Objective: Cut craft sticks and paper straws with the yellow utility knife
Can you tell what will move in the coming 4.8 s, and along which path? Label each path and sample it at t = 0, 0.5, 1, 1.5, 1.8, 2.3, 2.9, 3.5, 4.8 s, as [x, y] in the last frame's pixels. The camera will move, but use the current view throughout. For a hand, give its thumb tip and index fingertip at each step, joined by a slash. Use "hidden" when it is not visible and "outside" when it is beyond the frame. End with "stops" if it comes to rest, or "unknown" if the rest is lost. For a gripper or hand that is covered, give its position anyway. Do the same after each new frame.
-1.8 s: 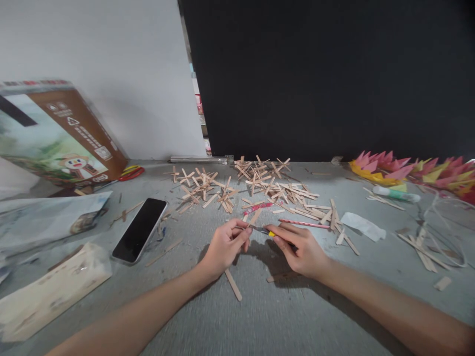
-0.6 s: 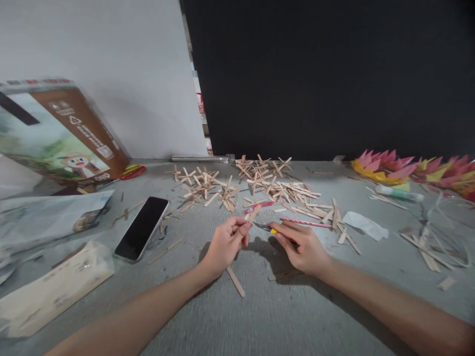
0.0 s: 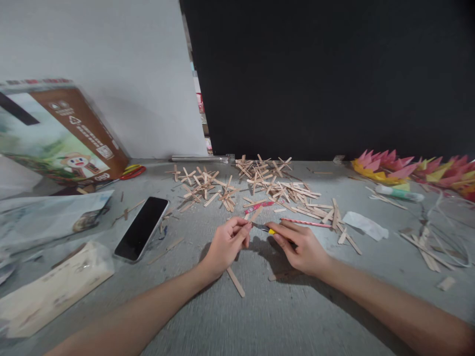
yellow utility knife: [274, 232] [274, 233] [275, 233] [274, 232] [274, 232] [274, 232] [278, 228] [277, 228] [282, 223]
wooden craft stick: [236, 282] [236, 282] [236, 282] [236, 282] [236, 282] [236, 282] [269, 287] hidden [240, 269]
wooden craft stick: [282, 276] [282, 276] [282, 276] [282, 276] [282, 276] [282, 276] [282, 276] [271, 263] [263, 250]
left hand: [252, 224]/[250, 230] [250, 222]/[249, 223] [250, 220]/[245, 227] [248, 220]/[245, 224] [248, 220]/[243, 226] [254, 228]/[251, 228] [274, 270]/[276, 265] [268, 270]/[283, 265] [240, 215]/[241, 226]
right hand: [276, 236]/[265, 227] [277, 237]/[265, 227] [277, 238]/[265, 226] [277, 237]/[265, 226] [276, 237]/[265, 226] [276, 237]/[265, 226] [279, 233]/[268, 223] [278, 233]/[267, 223] [281, 227]/[274, 216]

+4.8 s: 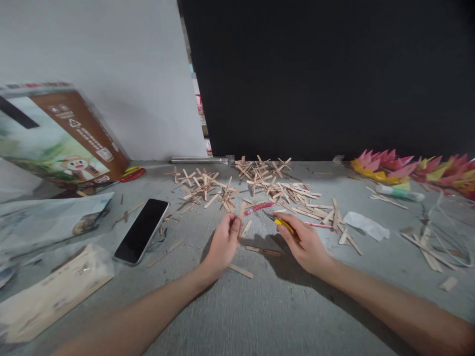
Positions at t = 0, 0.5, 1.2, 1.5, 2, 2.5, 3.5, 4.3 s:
wooden craft stick: [240, 271] [240, 271] [240, 271] [240, 271] [240, 261] stops
wooden craft stick: [263, 251] [263, 251] [263, 251] [263, 251] [263, 251] [267, 253] [266, 230] [272, 221]
wooden craft stick: [241, 213] [246, 214] [250, 213] [255, 230] [253, 229] stops
left hand: [240, 217]/[241, 227] [244, 219]/[244, 220] [246, 220]/[243, 226] [243, 221]/[247, 223] [233, 231]/[241, 221] [259, 260]/[267, 265] [243, 233]/[247, 225] [242, 228]/[242, 233]
right hand: [281, 228]/[274, 217] [277, 234]/[271, 221] [277, 235]/[270, 223] [278, 233]/[272, 223] [277, 231]/[271, 221] [274, 232]/[269, 222] [274, 231]/[271, 232] [280, 228]/[270, 220]

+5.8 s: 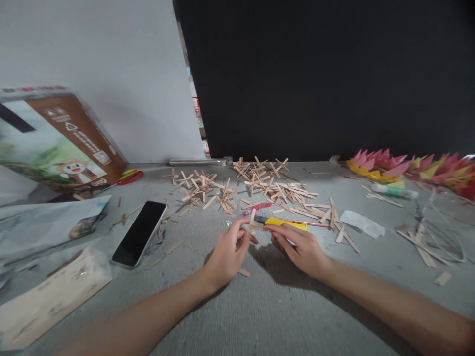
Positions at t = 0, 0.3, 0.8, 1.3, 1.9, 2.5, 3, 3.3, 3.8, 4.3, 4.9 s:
wooden craft stick: [244, 227] [244, 227] [244, 227] [244, 227] [250, 241] [254, 242] [244, 223] [242, 219] [247, 223] [247, 218] [249, 222]
wooden craft stick: [261, 228] [263, 233] [265, 227] [267, 224] [267, 223] [268, 223] [267, 225] [265, 226] [264, 226] [263, 231] [260, 240]
wooden craft stick: [252, 221] [253, 223] [258, 227] [262, 222] [261, 222] [262, 222] [261, 223] [259, 225] [258, 226] [258, 230] [255, 240]
left hand: [252, 233]/[253, 224] [251, 238]/[254, 226] [241, 229]/[250, 220] [249, 242]/[251, 241] [251, 241]/[251, 244] [251, 239]/[252, 243] [241, 223]/[245, 232] [239, 222]/[243, 227] [246, 226]/[247, 223] [241, 224]/[245, 220] [244, 225]/[246, 224]
right hand: [277, 237]/[265, 229] [275, 243]/[261, 232] [277, 238]/[264, 227] [280, 230]/[268, 223] [279, 229]/[271, 220] [278, 228]/[271, 220] [278, 229]/[271, 221] [276, 232]/[268, 225] [274, 233]/[268, 229] [274, 235]/[267, 231] [271, 245]/[263, 239]

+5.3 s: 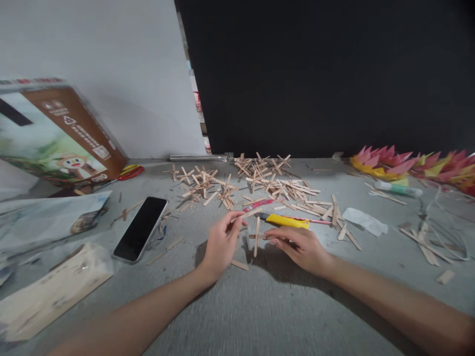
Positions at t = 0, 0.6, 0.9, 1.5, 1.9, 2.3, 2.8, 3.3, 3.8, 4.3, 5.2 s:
wooden craft stick: [250, 214] [244, 209] [245, 211] [239, 211] [249, 212] [249, 218] [251, 219] [252, 221] [254, 222] [248, 225] [247, 225]
left hand: [242, 218]/[245, 217] [243, 217]/[246, 227] [242, 217]/[247, 234] [237, 216]/[251, 234] [245, 218]/[250, 226] [248, 222]/[253, 219] [249, 224]/[254, 221] [250, 226]/[254, 222] [250, 226]/[253, 219] [251, 227]/[252, 228] [248, 224]/[249, 225]
right hand: [274, 242]/[265, 236] [276, 225]/[269, 228] [275, 229]/[267, 230] [276, 227]/[269, 235] [277, 222]/[268, 226] [277, 223]/[268, 229] [277, 222]/[270, 232] [276, 229]/[270, 231] [277, 232]/[271, 232] [276, 236]/[268, 236] [276, 240]/[267, 240]

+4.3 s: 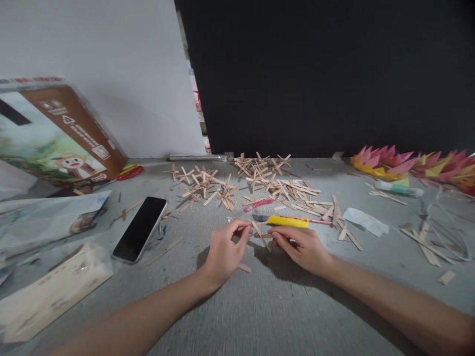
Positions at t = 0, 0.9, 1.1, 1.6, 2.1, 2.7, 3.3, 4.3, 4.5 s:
left hand: [251, 228]/[252, 228] [249, 224]/[250, 225] [249, 224]/[250, 225] [250, 225]/[252, 226] [254, 227]/[257, 227] [255, 228]/[258, 228] [257, 230]/[260, 225] [271, 266]/[255, 211] [271, 270]/[253, 209]

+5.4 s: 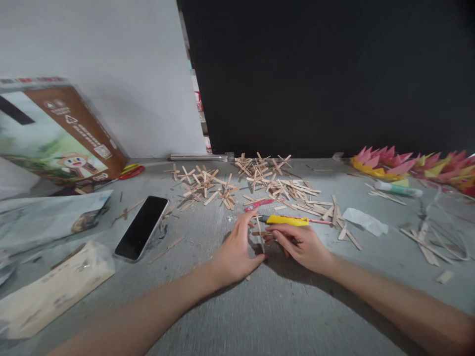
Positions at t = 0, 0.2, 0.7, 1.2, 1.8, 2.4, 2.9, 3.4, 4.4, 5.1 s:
wooden craft stick: [255, 222] [254, 222] [254, 222] [255, 223] [255, 226] [258, 228] [259, 231] [261, 234] stops
wooden craft stick: [260, 235] [261, 235] [261, 236] [262, 238] [263, 240] [263, 240] [264, 241] [265, 243] stops
left hand: [263, 256]/[256, 211] [263, 255]/[256, 212] [265, 256]/[256, 213] [266, 258]/[257, 215] [266, 261]/[258, 219] [266, 259]/[261, 222] [267, 261]/[261, 223] [267, 262]/[263, 224] [268, 264]/[265, 226] [271, 266]/[268, 231]
right hand: [275, 233]/[266, 232] [275, 233]/[266, 232] [275, 233]/[267, 231] [275, 234]/[266, 232] [275, 235]/[267, 233] [275, 235]/[266, 232] [275, 235]/[266, 234] [273, 236]/[264, 236] [274, 234]/[286, 249] [271, 236]/[281, 248]

